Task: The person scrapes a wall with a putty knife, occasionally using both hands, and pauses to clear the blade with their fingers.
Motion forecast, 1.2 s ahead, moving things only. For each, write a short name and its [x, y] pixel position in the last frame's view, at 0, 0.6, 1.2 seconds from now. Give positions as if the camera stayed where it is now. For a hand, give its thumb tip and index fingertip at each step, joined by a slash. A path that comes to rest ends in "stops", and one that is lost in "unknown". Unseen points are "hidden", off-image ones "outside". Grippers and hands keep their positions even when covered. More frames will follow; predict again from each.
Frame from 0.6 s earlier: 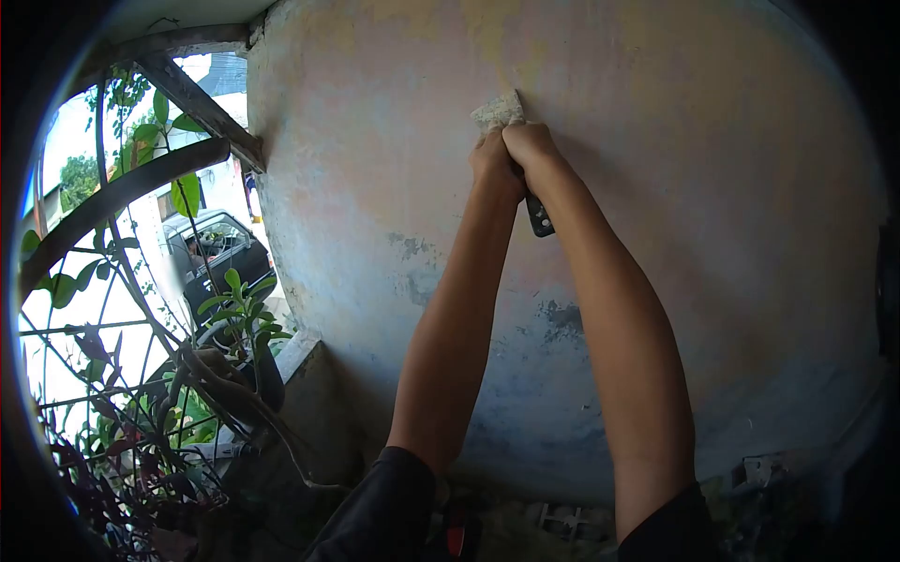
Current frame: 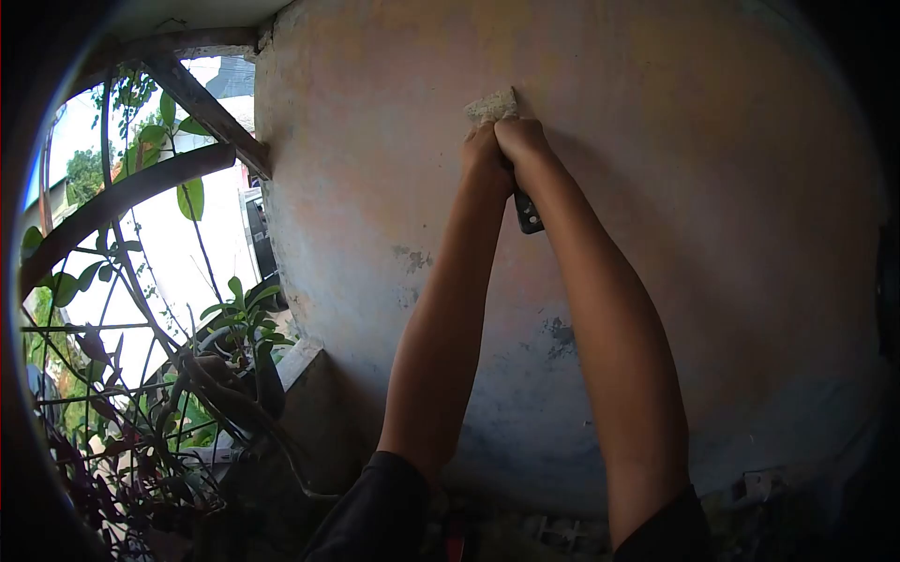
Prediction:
putty knife with black handle: [506, 149] [517, 122] [527, 180]
left hand: [495, 113]/[501, 115] [506, 92]/[514, 96] [519, 142]/[524, 145]
right hand: [496, 115]/[505, 121] [505, 95]/[512, 92] [520, 144]/[521, 158]

